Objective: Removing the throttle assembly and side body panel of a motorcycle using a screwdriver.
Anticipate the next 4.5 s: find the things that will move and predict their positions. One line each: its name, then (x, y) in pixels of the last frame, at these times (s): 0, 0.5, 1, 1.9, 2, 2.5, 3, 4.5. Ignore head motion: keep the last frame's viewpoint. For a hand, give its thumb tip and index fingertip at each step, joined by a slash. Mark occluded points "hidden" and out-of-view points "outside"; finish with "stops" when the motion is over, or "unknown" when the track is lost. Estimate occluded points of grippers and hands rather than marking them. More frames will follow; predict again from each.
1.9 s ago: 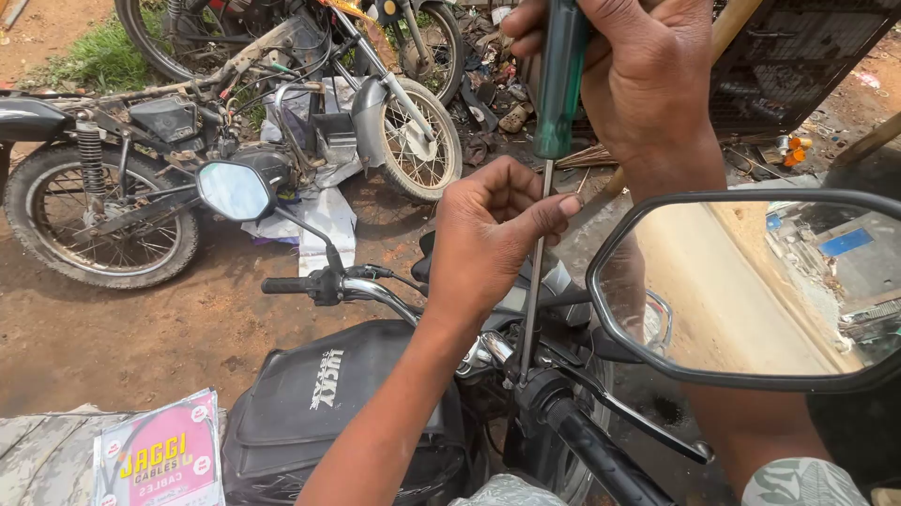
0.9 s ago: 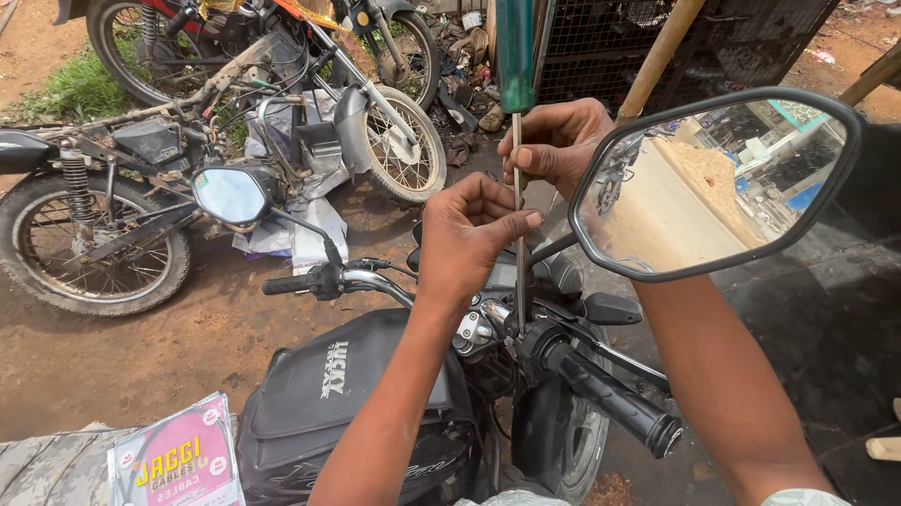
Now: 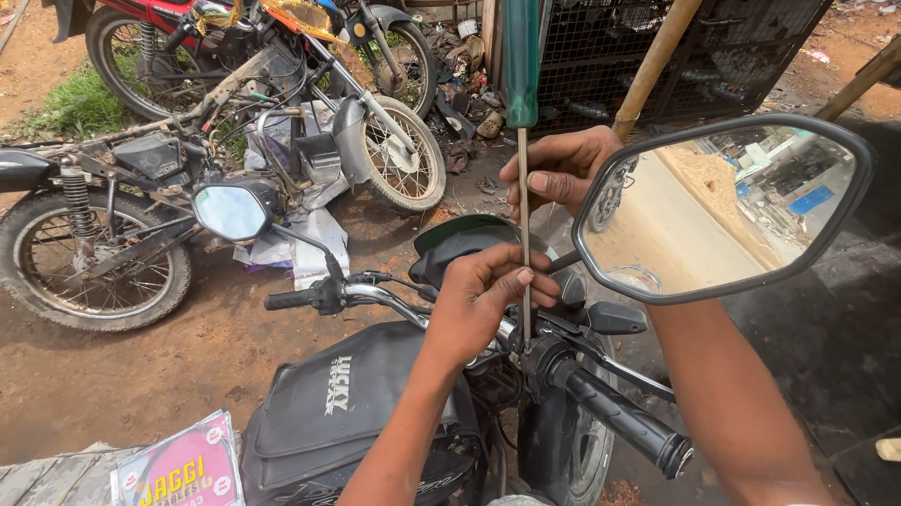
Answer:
green-handled screwdriver: (522, 138) (526, 140) (516, 139) (523, 134) (525, 135) (568, 105) (624, 76) (590, 114)
left hand: (532, 272)/(547, 265) (532, 292)/(546, 284) (524, 318)/(539, 312) (534, 359)/(530, 327) (533, 359)/(530, 328) (532, 357)/(535, 322) (525, 335)/(530, 323) (587, 223)/(595, 234)
right hand: (533, 183)/(511, 173) (529, 195)/(504, 177) (535, 185)/(503, 172) (526, 180)/(498, 161) (529, 177)/(504, 166) (565, 142)/(550, 109) (608, 118)/(596, 83) (596, 146)/(573, 121)

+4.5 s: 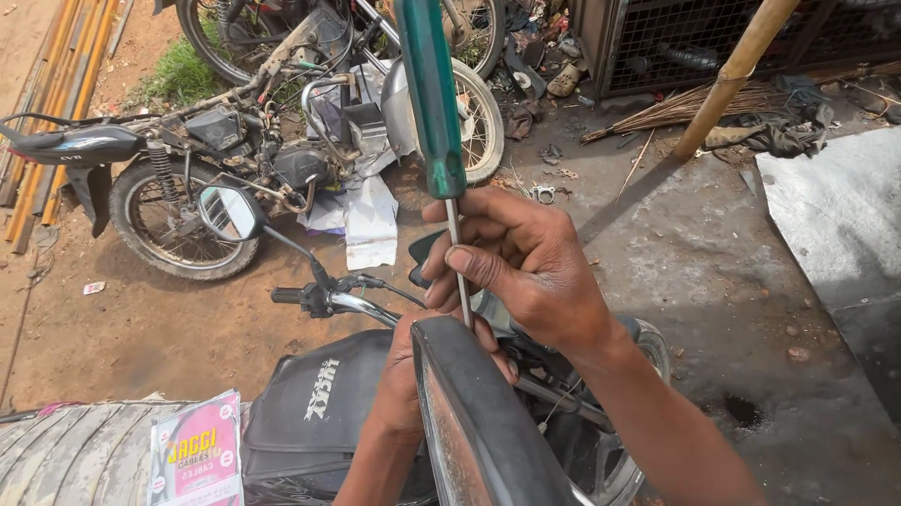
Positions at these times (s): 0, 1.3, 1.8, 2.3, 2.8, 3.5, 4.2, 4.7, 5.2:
green-handled screwdriver: (452, 205) (452, 207) (446, 212) (440, 214) (420, 222) (415, 258) (426, 235) (395, 242) (443, 229)
left hand: (463, 337)/(486, 343) (450, 342)/(480, 349) (449, 345)/(478, 349) (448, 346)/(484, 342) (449, 336)/(473, 342) (443, 328)/(477, 307) (434, 427)/(451, 369) (425, 407)/(455, 382) (420, 274)/(489, 268)
right hand: (452, 255)/(432, 214) (441, 261)/(438, 217) (436, 264)/(432, 223) (432, 267)/(429, 228) (420, 197)/(430, 93) outside/(386, 43) (380, 14)/(383, 49) (370, 23)/(337, 55) outside/(400, 29)

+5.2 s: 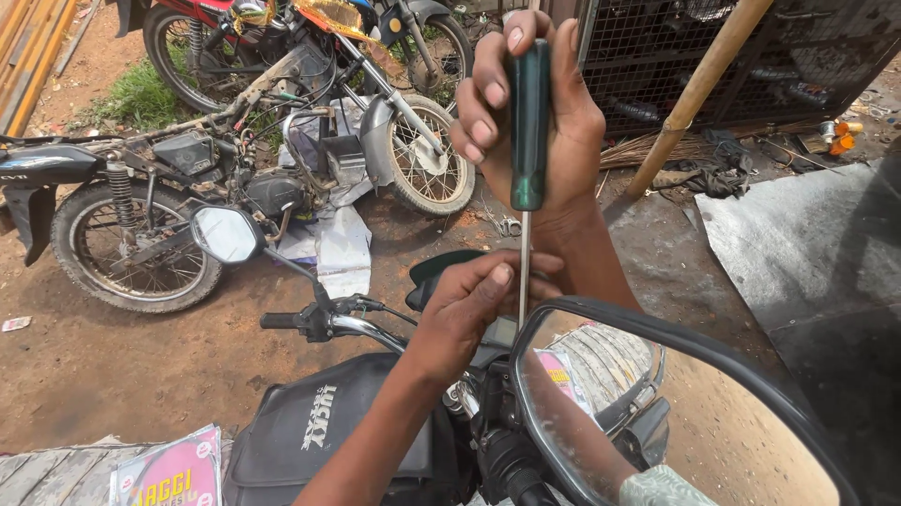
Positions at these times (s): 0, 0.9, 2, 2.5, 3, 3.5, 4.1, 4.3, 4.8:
green-handled screwdriver: (527, 215) (528, 210) (562, 204) (563, 198) (550, 201) (567, 195) (582, 191) (592, 192) (564, 196)
left hand: (499, 257)/(547, 256) (531, 264)/(546, 256) (559, 315)/(565, 319) (559, 329)/(564, 320) (547, 327)/(544, 340) (551, 323)/(560, 322) (554, 324)/(573, 319) (556, 332)/(567, 332) (558, 336)/(567, 328)
right hand: (573, 24)/(520, 47) (575, 55)/(504, 33) (551, 253)/(548, 233) (551, 264)/(540, 233) (568, 265)/(547, 238) (602, 310)/(579, 288) (634, 345)/(602, 322) (644, 351)/(608, 327) (653, 356)/(611, 335)

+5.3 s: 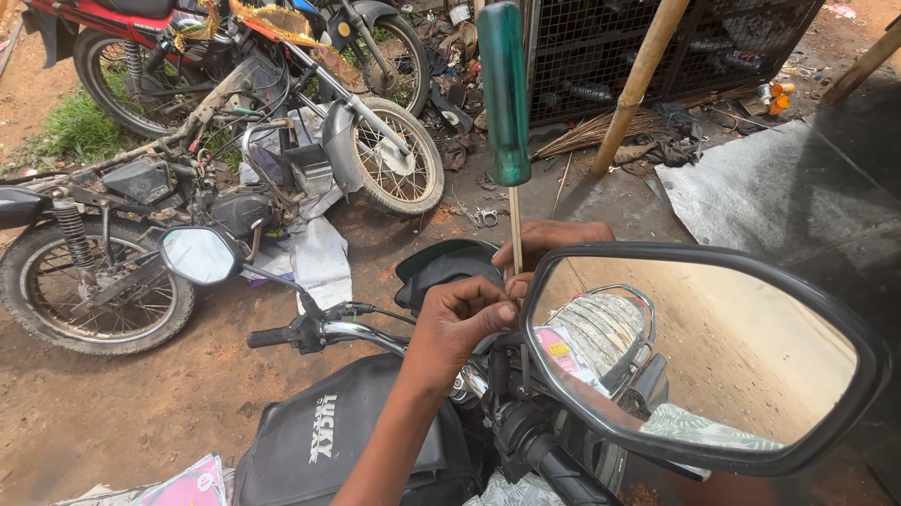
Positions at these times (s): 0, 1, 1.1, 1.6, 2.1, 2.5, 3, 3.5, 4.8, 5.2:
green-handled screwdriver: (512, 193) (527, 166) (524, 162) (497, 163) (511, 157) (530, 145) (538, 149) (572, 126) (386, 421) (394, 417)
left hand: (511, 311)/(511, 315) (487, 422)/(529, 416) (483, 419)/(527, 419) (473, 425)/(517, 416) (479, 432)/(520, 420) (480, 430)/(518, 424) (477, 434)/(516, 429) (476, 437)/(514, 420) outside (336, 476)/(326, 458)
right hand: (627, 334)/(579, 322) (610, 209)/(537, 223) (596, 203)/(526, 227) (568, 237)/(503, 258) (544, 270)/(525, 237) (534, 264)/(530, 226) (559, 249)/(540, 200) (594, 234)/(575, 179) (377, 425)/(371, 423) (374, 422)/(373, 415)

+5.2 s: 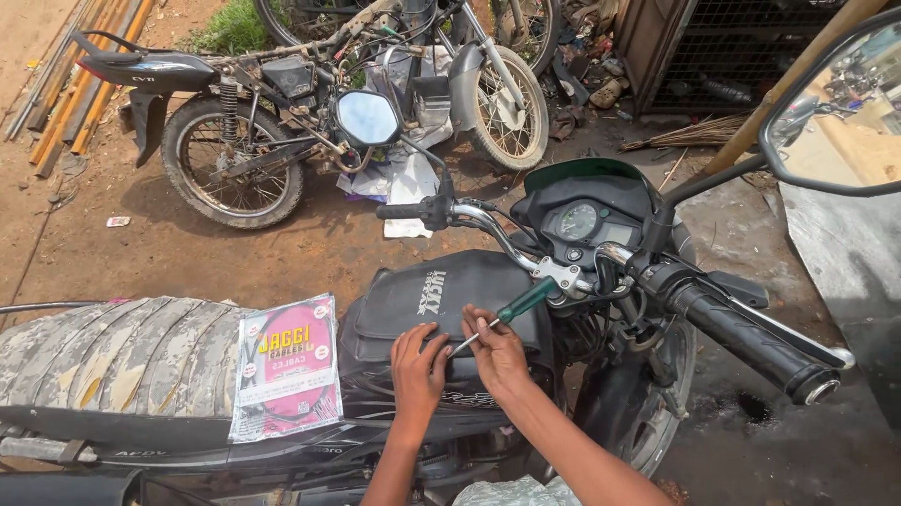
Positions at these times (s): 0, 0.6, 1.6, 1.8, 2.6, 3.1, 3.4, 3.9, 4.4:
green-handled screwdriver: (500, 320) (473, 330) stops
black throttle housing half: (664, 281) (664, 281) (687, 297) (682, 294) (683, 255) (717, 240) (693, 243) (522, 293) (503, 299)
black throttle grip: (750, 342) (750, 342) (750, 342) (750, 342) (750, 342) (771, 320) (770, 320) (799, 326) (790, 326)
left hand: (446, 349)/(441, 331) (417, 345)/(419, 327) (645, 309)/(692, 269) (643, 309)/(699, 270) (641, 272)/(687, 242) (669, 260)/(706, 227) (656, 263)/(677, 229) (505, 295)/(500, 274) (485, 313)/(488, 283)
right hand: (480, 320)/(479, 315) (524, 387)/(509, 388) (647, 324)/(643, 311) (656, 327)/(660, 308) (702, 317)/(720, 245) (703, 296)/(730, 238) (700, 309)/(721, 241) (710, 313)/(726, 250) (702, 315)/(720, 251)

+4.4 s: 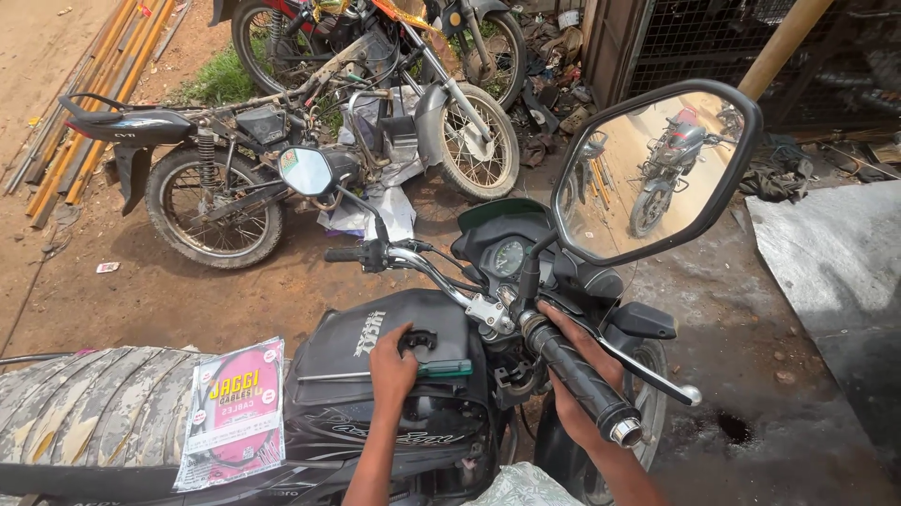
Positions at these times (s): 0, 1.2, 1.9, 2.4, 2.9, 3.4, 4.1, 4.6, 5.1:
black throttle housing half: (420, 340) (415, 322) (409, 344) (408, 346) (411, 343) stops
black throttle grip: (580, 375) (568, 373) (569, 368) (564, 369) (564, 368) (566, 368) (574, 367) (609, 417) outside
left hand: (404, 354)/(408, 324) (409, 328)/(421, 309) (388, 354)/(407, 323) (388, 355)/(404, 330) (424, 338)/(434, 313) (545, 361)/(551, 318) (550, 366)/(572, 324) (587, 389)/(609, 349) (718, 498)/(741, 483)
right hand: (548, 360)/(550, 302) (534, 351)/(540, 302) (537, 353)/(542, 302) (535, 352)/(539, 301) (527, 353)/(545, 309) (526, 357)/(530, 334) (537, 344)/(543, 327) (582, 360)/(578, 353) (675, 471)/(648, 424)

